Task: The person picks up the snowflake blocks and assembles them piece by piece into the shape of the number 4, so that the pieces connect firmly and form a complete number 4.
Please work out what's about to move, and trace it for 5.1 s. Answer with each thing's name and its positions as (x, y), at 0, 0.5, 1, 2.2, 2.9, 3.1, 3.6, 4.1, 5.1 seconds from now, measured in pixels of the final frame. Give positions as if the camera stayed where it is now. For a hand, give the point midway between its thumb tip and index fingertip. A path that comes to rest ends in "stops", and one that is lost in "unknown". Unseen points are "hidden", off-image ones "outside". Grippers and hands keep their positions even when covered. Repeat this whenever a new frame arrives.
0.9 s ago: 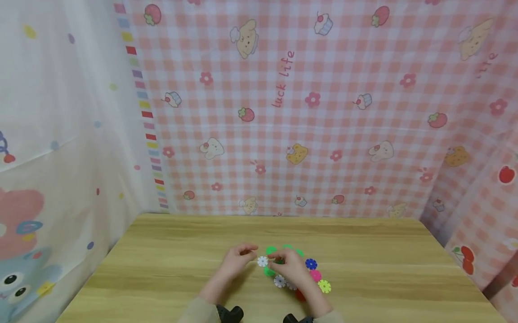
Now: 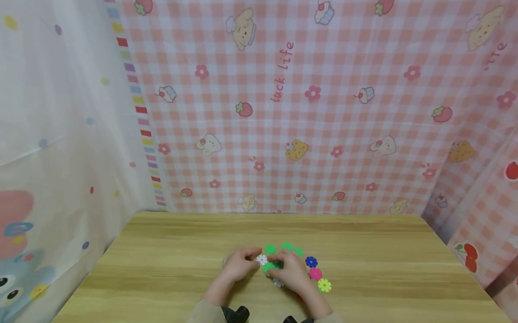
white snowflake block: (261, 259) (261, 259) (259, 261) (259, 264) (247, 242) (249, 240) (253, 239) (254, 242) (259, 243)
light green snowflake block: (268, 267) (268, 267) (269, 267) (270, 266) (274, 244) (276, 239) (272, 241) (269, 241) (267, 244)
left hand: (260, 253) (261, 254) (260, 256) (259, 261) (249, 239) (250, 236) (256, 238) (257, 240) (261, 243)
right hand: (264, 261) (264, 262) (265, 262) (268, 259) (274, 236) (274, 232) (271, 236) (269, 236) (266, 239)

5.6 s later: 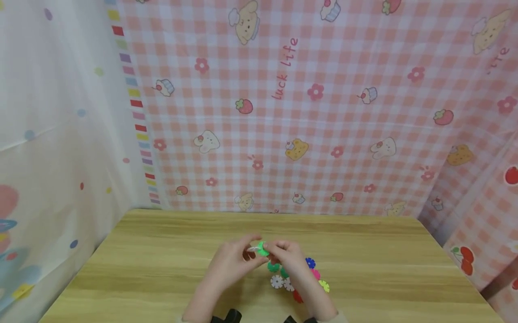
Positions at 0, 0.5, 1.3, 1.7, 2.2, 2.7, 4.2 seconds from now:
dark green snowflake block: (273, 266) (273, 266) (273, 266) (274, 263) (275, 240) (271, 242) (269, 244)
right hand: (263, 244) (268, 245) (269, 261) (270, 257) (273, 237) (269, 238) (265, 240)

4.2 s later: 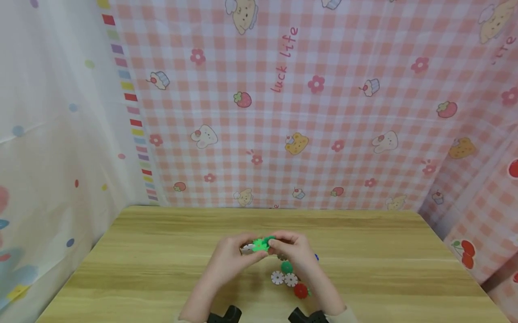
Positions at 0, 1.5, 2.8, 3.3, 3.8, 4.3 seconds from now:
white snowflake block: (278, 277) (277, 275) (280, 237) (275, 235) (274, 237) (272, 238)
right hand: (265, 237) (273, 273) (277, 232) (273, 229) stops

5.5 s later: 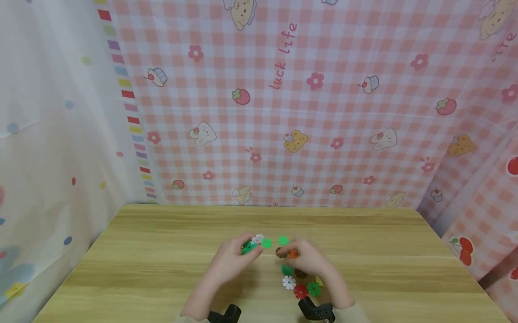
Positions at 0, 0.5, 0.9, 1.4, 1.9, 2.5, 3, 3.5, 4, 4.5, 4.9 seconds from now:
white snowflake block: hidden hidden hidden hidden hidden hidden hidden (243, 280) (234, 273) stops
dark green snowflake block: (248, 247) (248, 245) (251, 249) (249, 252) (260, 255) (260, 255) (260, 258) (259, 264) (248, 255) stops
dark green snowflake block: (287, 269) (281, 267) (280, 270) (280, 239) (273, 238) (272, 237) (271, 238) (271, 244) (258, 236) stops
right hand: (277, 253) (279, 262) (279, 262) (279, 230) (274, 230) (272, 231) (270, 231) (268, 233) (271, 235) (263, 239) (264, 240)

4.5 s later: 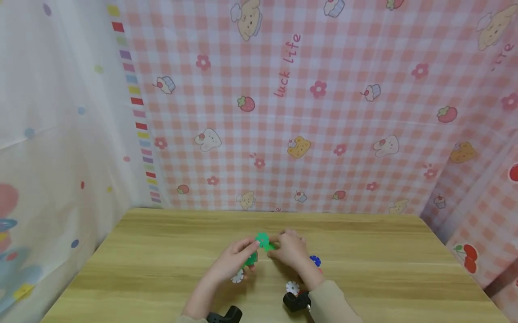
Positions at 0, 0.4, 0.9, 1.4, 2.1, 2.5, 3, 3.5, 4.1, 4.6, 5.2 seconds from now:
light green snowflake block: (270, 247) (272, 247) (280, 235) (279, 231) (274, 231) (273, 231) (272, 231) (270, 233) stops
right hand: (266, 243) (268, 245) (276, 228) (278, 226) (274, 228) (273, 229) (273, 229) (271, 230) (272, 231) (273, 230) (281, 279)

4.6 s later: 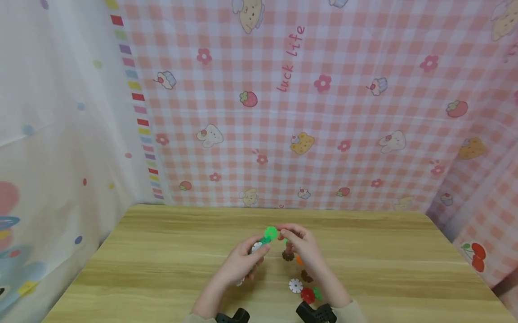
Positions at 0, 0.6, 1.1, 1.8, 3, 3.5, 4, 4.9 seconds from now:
white snowflake block: (295, 285) (295, 285) (294, 283) (296, 281) (288, 225) (283, 228) stops
right hand: (276, 228) (284, 277) (287, 279) (289, 278) (286, 219) (281, 223) stops

